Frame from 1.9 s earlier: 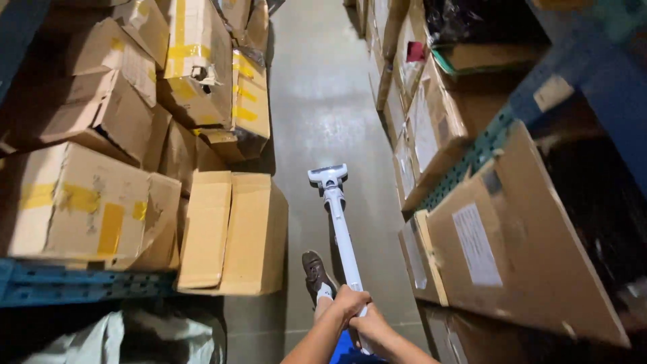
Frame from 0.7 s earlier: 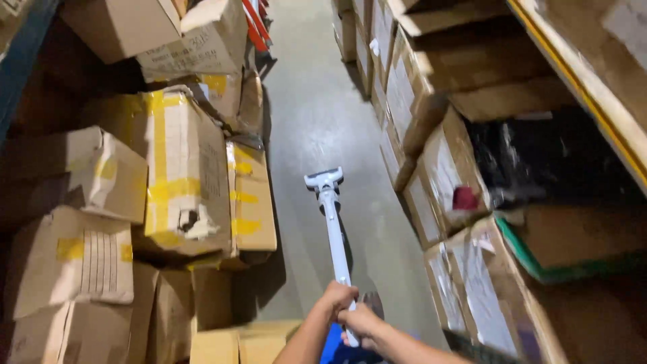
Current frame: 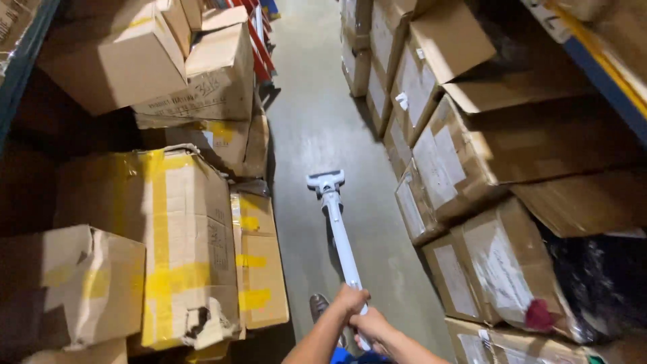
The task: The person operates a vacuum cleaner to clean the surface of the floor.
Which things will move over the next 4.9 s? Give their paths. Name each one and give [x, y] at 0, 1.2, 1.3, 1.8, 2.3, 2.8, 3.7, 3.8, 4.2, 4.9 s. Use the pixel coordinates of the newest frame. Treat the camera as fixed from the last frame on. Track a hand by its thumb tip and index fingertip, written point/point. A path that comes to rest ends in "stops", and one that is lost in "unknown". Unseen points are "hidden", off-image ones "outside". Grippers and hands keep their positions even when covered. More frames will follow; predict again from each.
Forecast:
white stick vacuum cleaner: [341, 235] [326, 95] [322, 88] [306, 46] [310, 6] outside outside outside outside outside
left hand: [368, 294]/[363, 293] [342, 132]/[337, 140] [340, 125]/[333, 133] [323, 84]/[314, 90] [326, 37]/[318, 45] [320, 13]/[316, 23] outside outside outside outside
right hand: [350, 321]/[351, 320] [328, 150]/[331, 149] [326, 143]/[327, 141] [309, 80]/[308, 80] [316, 31]/[313, 31] outside/[311, 3] outside outside outside outside

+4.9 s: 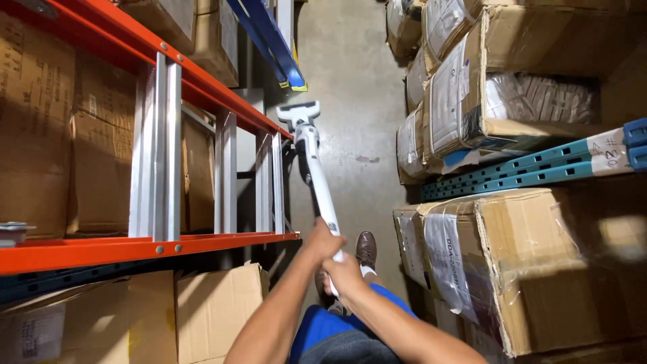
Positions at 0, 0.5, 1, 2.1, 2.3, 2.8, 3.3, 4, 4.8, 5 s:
white stick vacuum cleaner: [317, 177] [330, 179] [346, 102] outside outside outside outside outside outside outside
left hand: [345, 238]/[326, 226] [354, 246]/[337, 232] [359, 159]/[343, 154] outside outside outside outside outside outside outside
right hand: [325, 266]/[326, 263] [331, 270]/[333, 270] [335, 184]/[336, 182] outside outside outside outside outside outside outside

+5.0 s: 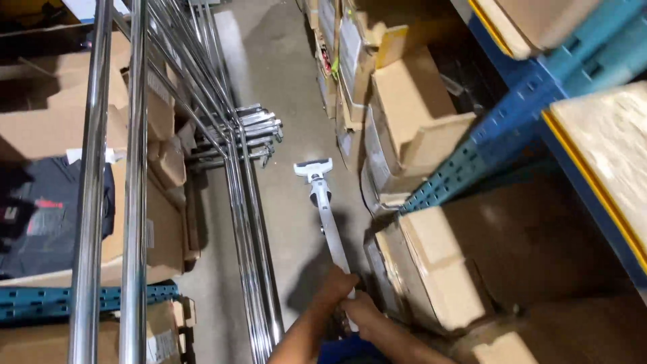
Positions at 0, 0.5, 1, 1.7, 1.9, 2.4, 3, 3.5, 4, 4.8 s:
white stick vacuum cleaner: [329, 220] [318, 137] [303, 85] [296, 61] [305, 71] [318, 106] [295, 68] [274, 18] outside outside
left hand: [354, 279]/[347, 276] [341, 181]/[340, 181] [329, 124]/[321, 132] [325, 92]/[319, 98] [332, 110]/[324, 117] [345, 148]/[335, 152] [320, 95]/[307, 106] [298, 45]/[296, 58] [281, 6]/[287, 10] outside
right hand: [339, 307]/[340, 307] [328, 202]/[327, 202] [318, 136]/[318, 138] [313, 99]/[314, 107] [321, 110]/[321, 113] [332, 169]/[334, 170] [312, 118]/[312, 122] [282, 54]/[285, 58] outside outside

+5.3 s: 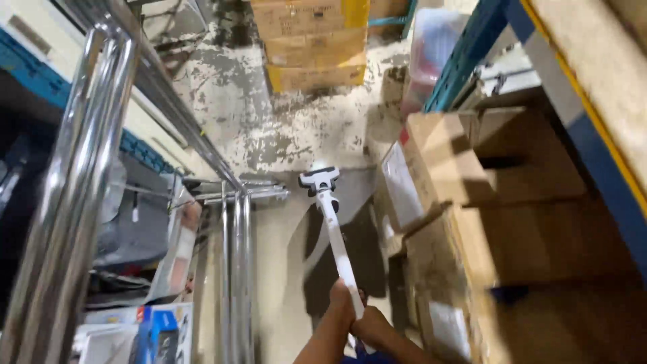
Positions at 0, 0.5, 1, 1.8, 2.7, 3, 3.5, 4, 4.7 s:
white stick vacuum cleaner: [335, 233] [328, 159] [298, 99] [258, 40] outside outside outside outside outside
left hand: [349, 279]/[349, 286] [338, 199]/[354, 204] [316, 132]/[322, 134] [271, 71]/[279, 72] [212, 26]/[222, 33] [199, 3]/[205, 7] outside outside outside
right hand: [354, 326]/[350, 327] [359, 224]/[357, 226] [328, 139]/[329, 141] [279, 71]/[282, 71] [198, 20]/[205, 16] [189, 7]/[189, 4] outside outside outside

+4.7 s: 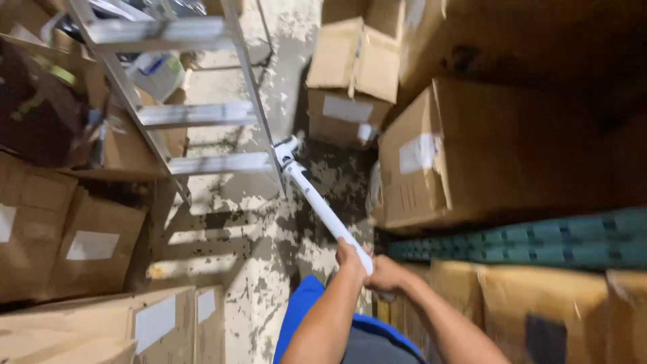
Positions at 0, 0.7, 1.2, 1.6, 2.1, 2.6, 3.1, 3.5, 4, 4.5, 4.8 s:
white stick vacuum cleaner: [317, 204] [302, 121] [286, 60] [273, 52] [280, 23] [274, 26] [281, 21] [289, 6] outside outside [268, 9]
left hand: [342, 235]/[357, 245] [339, 140]/[361, 149] [309, 71]/[324, 83] [304, 67]/[318, 69] [307, 27]/[319, 31] [293, 31]/[306, 34] [293, 51]/[304, 46] [297, 30]/[303, 39] [299, 18]/[306, 23] [279, 12]/[283, 19] [257, 39]/[264, 47]
right hand: [359, 280]/[365, 279] [366, 163]/[370, 164] [347, 65]/[355, 70] [334, 54]/[336, 60] [347, 3]/[348, 8] [332, 9]/[330, 19] outside outside outside outside outside

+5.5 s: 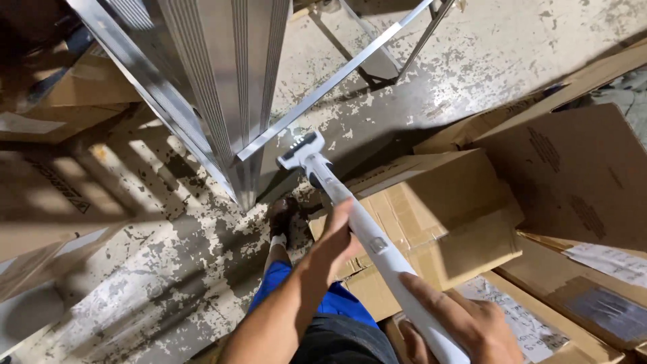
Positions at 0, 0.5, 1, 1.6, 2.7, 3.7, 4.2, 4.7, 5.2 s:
white stick vacuum cleaner: [356, 214] [319, 175] [321, 159] [379, 201] [357, 183] [349, 142] [388, 160] [332, 104] [374, 187]
left hand: [356, 202]/[352, 215] [312, 153]/[311, 165] [320, 142]/[321, 149] [368, 187]/[368, 194] [352, 181]/[364, 192] [331, 135]/[342, 153] [364, 153]/[379, 175] [316, 87]/[323, 97] [355, 178]/[368, 200]
right hand: [407, 327]/[405, 273] [341, 259]/[348, 220] [354, 238]/[356, 200] [448, 293]/[442, 296] [397, 260]/[399, 284] [393, 205]/[383, 217] [443, 209]/[432, 241] [357, 159]/[350, 167] [409, 253]/[399, 282]

